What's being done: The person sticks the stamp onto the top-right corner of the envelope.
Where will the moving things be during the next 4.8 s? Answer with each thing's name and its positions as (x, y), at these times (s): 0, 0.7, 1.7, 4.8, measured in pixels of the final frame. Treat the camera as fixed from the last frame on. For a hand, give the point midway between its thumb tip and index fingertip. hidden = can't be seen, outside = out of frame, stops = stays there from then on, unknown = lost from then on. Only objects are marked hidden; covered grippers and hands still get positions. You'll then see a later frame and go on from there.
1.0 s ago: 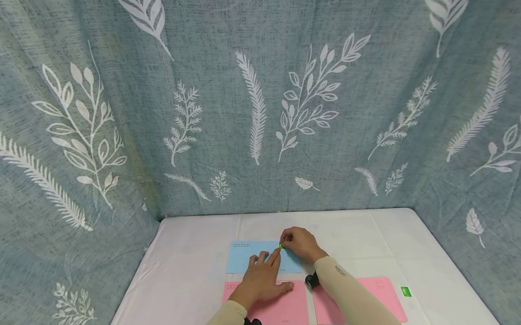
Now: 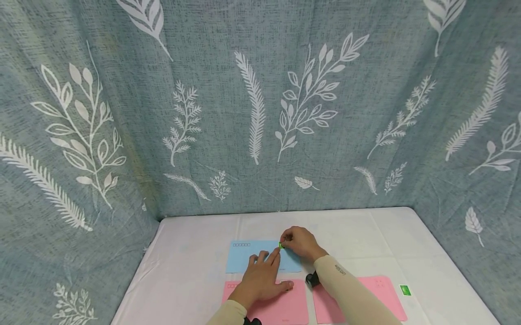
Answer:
right hand: (271, 240) (271, 238) (282, 237) unknown

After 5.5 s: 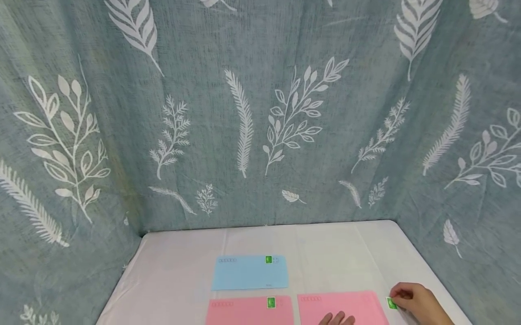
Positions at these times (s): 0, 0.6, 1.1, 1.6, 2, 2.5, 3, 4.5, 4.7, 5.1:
green postage stamp: (392, 303) (389, 301) (371, 293) (361, 294) stops
right hand: (376, 294) (374, 289) (358, 282) (348, 283) (345, 283) stops

